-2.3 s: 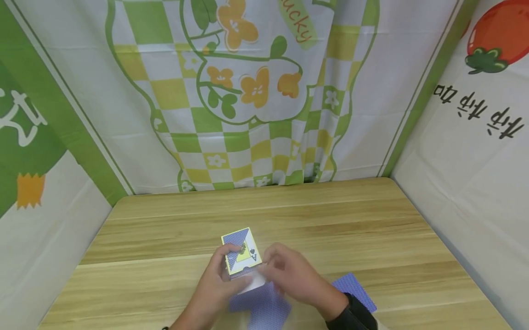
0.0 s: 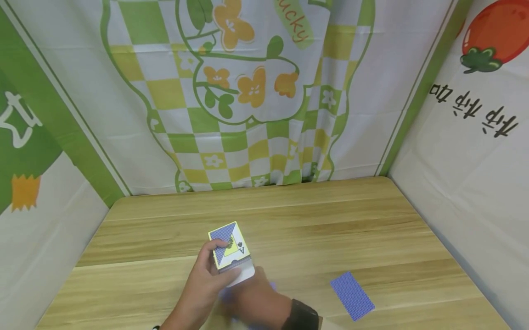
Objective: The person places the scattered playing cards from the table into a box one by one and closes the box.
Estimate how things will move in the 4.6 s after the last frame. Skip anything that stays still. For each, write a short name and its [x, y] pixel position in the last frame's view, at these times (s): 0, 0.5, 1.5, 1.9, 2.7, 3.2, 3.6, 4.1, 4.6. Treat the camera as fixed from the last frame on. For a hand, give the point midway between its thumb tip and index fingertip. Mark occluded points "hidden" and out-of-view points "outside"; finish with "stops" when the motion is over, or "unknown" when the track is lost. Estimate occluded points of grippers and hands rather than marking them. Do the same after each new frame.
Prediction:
blue-backed playing card: hidden hidden hidden hidden [290, 272] [287, 223] [276, 221] [257, 243] [243, 273]
blue-backed playing card: hidden hidden hidden hidden [270, 270] [277, 230] stops
blue-backed playing card: [229, 295] [234, 298] [250, 286] [253, 281] stops
right hand: [221, 290] [226, 292] [247, 282] [254, 274] [277, 253] [285, 217] [275, 219] [264, 242] [247, 281]

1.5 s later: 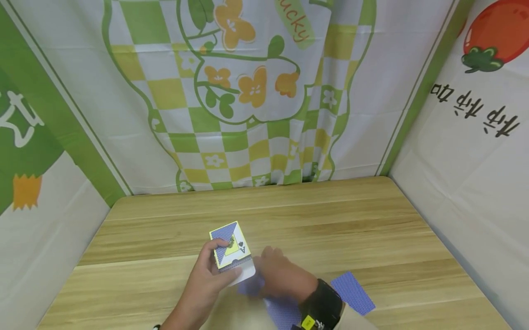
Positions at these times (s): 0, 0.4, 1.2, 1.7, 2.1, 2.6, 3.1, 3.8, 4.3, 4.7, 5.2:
playing card box: [230, 247] [230, 247] [229, 246] [229, 246] [229, 246] [224, 243] [222, 240] [217, 238] [223, 241] [227, 243] [227, 244]
blue-backed playing card: hidden hidden [291, 272] [287, 223] [277, 221] [257, 242] [244, 272] [236, 274] [233, 265] [233, 262] hidden
blue-backed playing card: hidden hidden [270, 270] [277, 229] stops
left hand: [228, 255] [228, 255] [228, 255] [228, 255] [227, 255] [226, 253] [220, 252] [215, 249] [220, 253] [227, 254] [226, 253]
right hand: [248, 281] [254, 274] [277, 252] [286, 217] [276, 218] [265, 242] [247, 280] [242, 280] [236, 265] [244, 258] [252, 249]

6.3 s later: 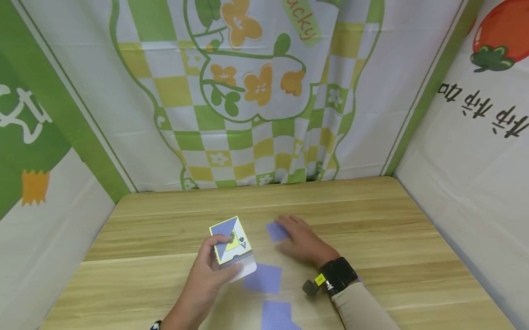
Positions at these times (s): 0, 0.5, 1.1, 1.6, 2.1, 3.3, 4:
blue-backed playing card: [279, 231] [280, 239] [283, 254] [285, 261] [284, 260] [301, 228] [275, 241]
right hand: [269, 230] [272, 235] [280, 251] [281, 259] [283, 260] [297, 228] [268, 235]

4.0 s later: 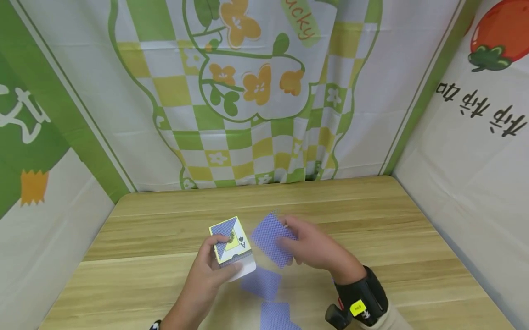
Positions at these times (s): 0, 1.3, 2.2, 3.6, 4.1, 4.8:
playing card box: [230, 241] [228, 240] [221, 235] [214, 234] [230, 241] [229, 240]
blue-backed playing card: [274, 240] [251, 280] [247, 262] [235, 259] [236, 260] hidden
left hand: [228, 251] [225, 248] [222, 245] [215, 245] [230, 251] [227, 250]
right hand: [268, 234] [256, 274] [252, 254] [235, 246] [242, 247] [252, 242]

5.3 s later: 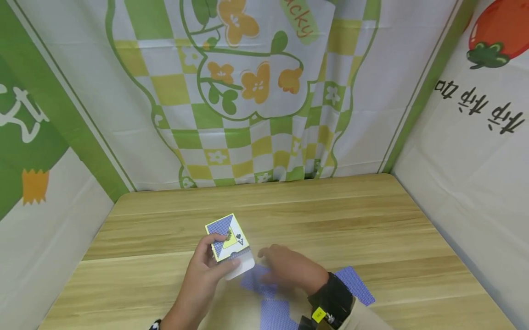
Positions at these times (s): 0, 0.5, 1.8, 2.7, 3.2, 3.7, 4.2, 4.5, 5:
blue-backed playing card: [260, 280] [261, 279] [251, 289] [262, 272] [265, 267] [268, 266] [273, 261] [283, 228] [276, 231]
right hand: [254, 265] [252, 264] [253, 294] [256, 272] [258, 265] [262, 264] [267, 259] [273, 248] [268, 234]

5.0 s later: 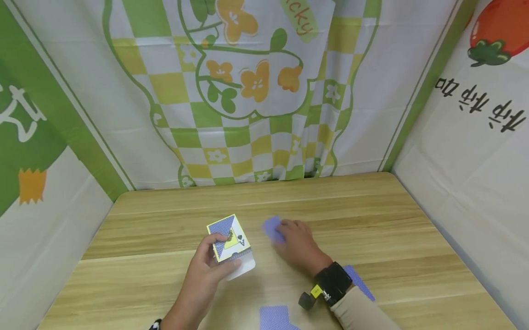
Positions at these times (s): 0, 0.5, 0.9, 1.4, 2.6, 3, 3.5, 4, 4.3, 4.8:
blue-backed playing card: [275, 230] [268, 266] [263, 272] [264, 269] [269, 244] [260, 263] [253, 276] [252, 273] [253, 269] [250, 263]
right hand: [267, 233] [273, 268] [267, 273] [261, 266] [255, 235] [253, 252] [246, 265] [247, 262] [247, 258] [246, 255]

